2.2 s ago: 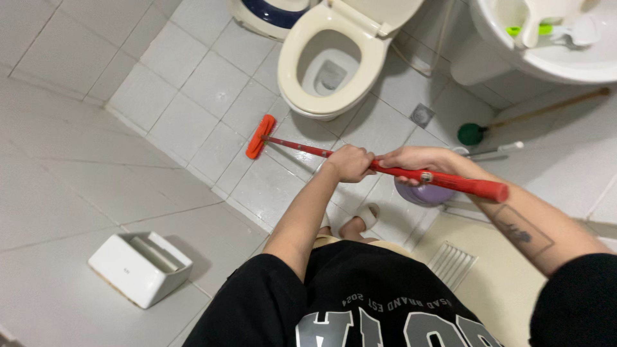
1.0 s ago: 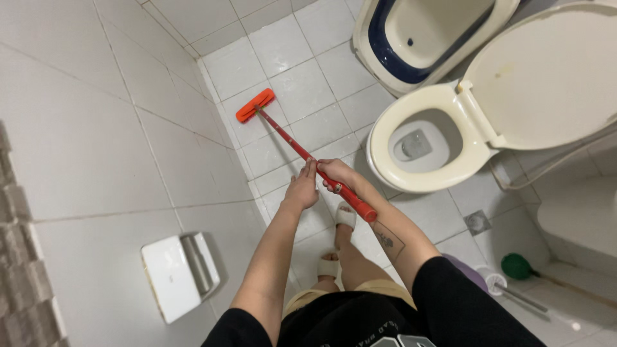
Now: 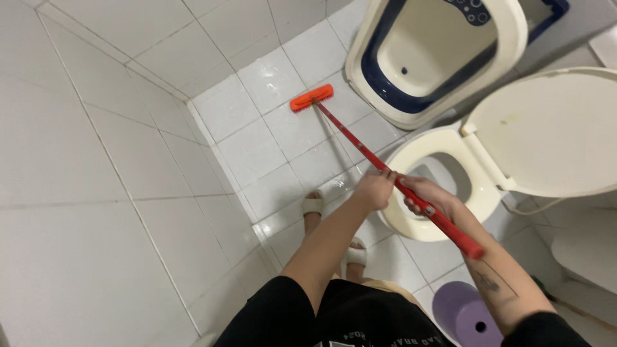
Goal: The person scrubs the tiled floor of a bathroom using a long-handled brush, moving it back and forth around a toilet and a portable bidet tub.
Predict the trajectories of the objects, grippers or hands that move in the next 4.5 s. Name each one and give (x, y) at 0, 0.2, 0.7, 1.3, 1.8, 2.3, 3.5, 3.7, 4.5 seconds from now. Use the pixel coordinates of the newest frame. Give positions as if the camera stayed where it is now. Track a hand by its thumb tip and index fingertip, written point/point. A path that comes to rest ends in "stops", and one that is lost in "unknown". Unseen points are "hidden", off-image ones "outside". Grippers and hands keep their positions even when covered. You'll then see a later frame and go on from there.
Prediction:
red long-handled scrub brush with orange head: (368, 154) (335, 117) (334, 117) (307, 134) (245, 119) (347, 153) (368, 144) (385, 166) (321, 93)
left hand: (381, 197)/(390, 176) (343, 153)/(352, 129) (359, 145)/(361, 140) (346, 161)/(344, 160) (278, 145)/(279, 140) (395, 193)/(399, 188) (398, 195)/(400, 186) (420, 224)/(422, 214) (339, 124)/(340, 121)
right hand: (402, 177)/(392, 182) (358, 133)/(348, 133) (368, 140)/(362, 146) (346, 153)/(341, 155) (280, 135)/(276, 138) (414, 183)/(402, 183) (417, 191)/(406, 184) (445, 217)/(432, 211) (351, 114)/(340, 114)

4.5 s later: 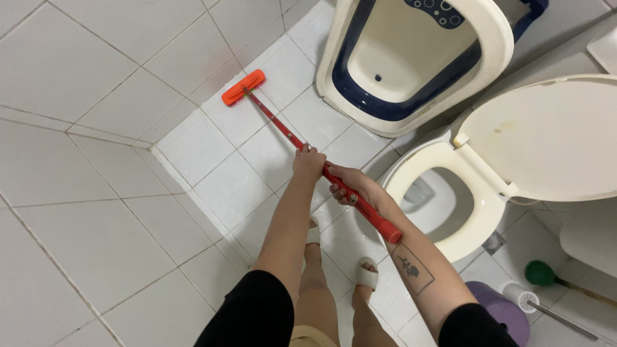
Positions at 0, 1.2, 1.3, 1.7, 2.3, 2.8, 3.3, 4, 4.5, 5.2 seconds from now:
red long-handled scrub brush with orange head: (294, 141) (239, 182) (227, 180) (262, 188) (300, 199) (209, 169) (327, 181) (317, 150) (328, 148) (320, 202)
left hand: (320, 165)/(320, 161) (282, 199)/(284, 193) (268, 195)/(270, 189) (313, 203)/(311, 196) (353, 217)/(350, 206) (252, 185)/(248, 172) (368, 206)/(366, 199) (350, 175)/(346, 164) (356, 178)/(357, 169) (373, 230)/(371, 221)
right hand: (330, 168)/(318, 167) (281, 198)/(274, 197) (266, 195)/(258, 193) (313, 207)/(305, 205) (360, 220)/(353, 224) (244, 179)/(240, 182) (382, 207)/(371, 205) (357, 180)/(357, 193) (368, 179)/(358, 180) (377, 228)/(371, 233)

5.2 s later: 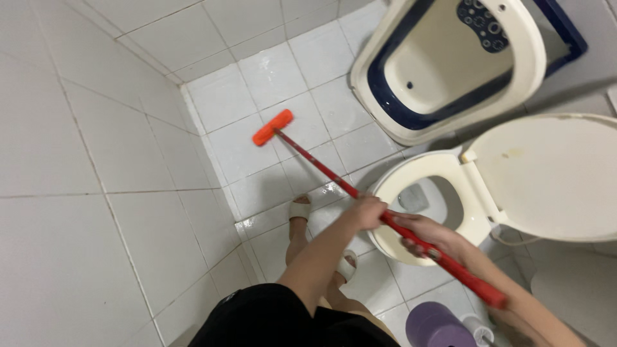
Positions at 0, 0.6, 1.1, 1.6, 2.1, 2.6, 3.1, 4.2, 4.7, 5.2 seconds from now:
red long-handled scrub brush with orange head: (342, 183) (235, 120) (308, 96) (266, 123) (281, 155) (367, 204) (311, 121) (382, 196) (320, 103) (370, 167)
left hand: (383, 223)/(383, 215) (270, 150)/(273, 146) (332, 142)/(340, 136) (294, 163)/(298, 155) (312, 188)/(313, 182) (408, 255)/(409, 247) (334, 153)/(333, 147) (419, 249)/(417, 237) (338, 140)/(341, 128) (392, 209)/(391, 204)
right hand: (395, 218)/(385, 222) (271, 141)/(266, 139) (337, 135)/(330, 134) (297, 158)/(292, 155) (320, 188)/(314, 187) (431, 257)/(420, 255) (344, 157)/(335, 155) (447, 257)/(434, 253) (356, 138)/(346, 134) (420, 215)/(407, 206)

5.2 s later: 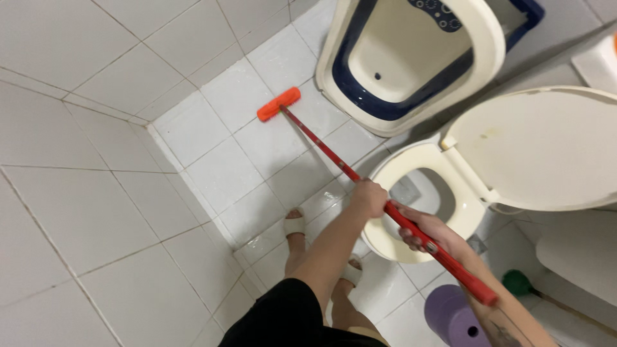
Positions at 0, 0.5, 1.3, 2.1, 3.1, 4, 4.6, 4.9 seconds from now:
red long-handled scrub brush with orange head: (347, 170) (374, 191) (314, 130) (372, 184) (356, 183) (231, 165) (270, 177) (361, 200)
left hand: (378, 207)/(376, 201) (404, 226)/(403, 223) (338, 163)/(339, 151) (417, 218)/(415, 213) (403, 221)/(394, 212) (278, 189)/(273, 184) (315, 200)/(311, 192) (421, 235)/(415, 229)
right hand: (403, 211)/(389, 203) (432, 242)/(421, 230) (341, 151)/(345, 163) (430, 218)/(423, 222) (409, 212)/(402, 218) (271, 181)/(267, 188) (312, 194)/(306, 197) (427, 235)/(419, 237)

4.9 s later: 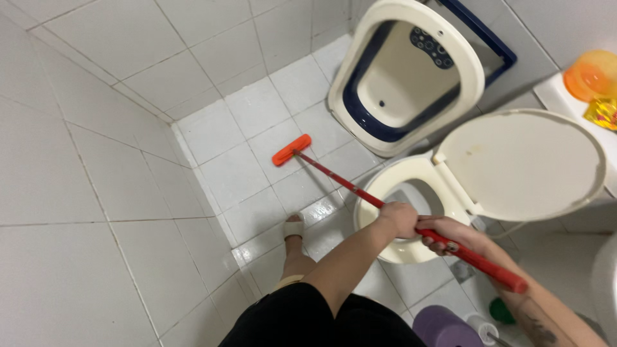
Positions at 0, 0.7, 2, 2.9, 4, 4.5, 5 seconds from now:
red long-handled scrub brush with orange head: (361, 193) (317, 124) (304, 162) (303, 176) (314, 118) (347, 158) (372, 177)
left hand: (413, 230)/(408, 226) (340, 160)/(338, 150) (331, 187)/(332, 185) (338, 206)/(338, 204) (334, 147)/(334, 142) (376, 199)/(374, 197) (409, 224)/(405, 220)
right hand: (419, 225)/(412, 228) (341, 150)/(332, 147) (338, 182)/(331, 183) (346, 198)/(339, 197) (337, 140)/(329, 140) (385, 190)/(377, 188) (421, 217)/(413, 219)

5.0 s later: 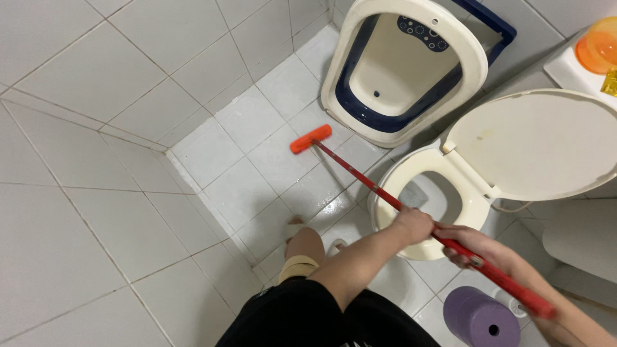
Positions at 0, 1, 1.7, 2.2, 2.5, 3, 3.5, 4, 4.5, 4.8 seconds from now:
red long-handled scrub brush with orange head: (380, 192) (308, 114) (303, 61) (290, 68) (262, 81) (242, 94) (259, 35) (252, 84) (275, 69) (281, 63)
cream and navy portable tub: (403, 72) (403, 72) (403, 72) (403, 72) (403, 72) (403, 72) (403, 72) (403, 72) (366, 62) (369, 65)
left hand: (426, 233)/(421, 229) (334, 154)/(336, 145) (328, 101)/(331, 96) (292, 113)/(300, 106) (254, 131)/(258, 127) (225, 143)/(231, 142) (247, 76)/(259, 72) (236, 134)/(242, 134) (259, 113)/(261, 117) (267, 102)/(272, 106)
right hand: (439, 232)/(430, 233) (332, 140)/(331, 138) (326, 82)/(323, 85) (293, 88)/(294, 90) (252, 107)/(255, 108) (220, 122)/(224, 126) (239, 55)/(242, 51) (229, 111)/(237, 112) (254, 96)/(259, 95) (261, 87)/(266, 88)

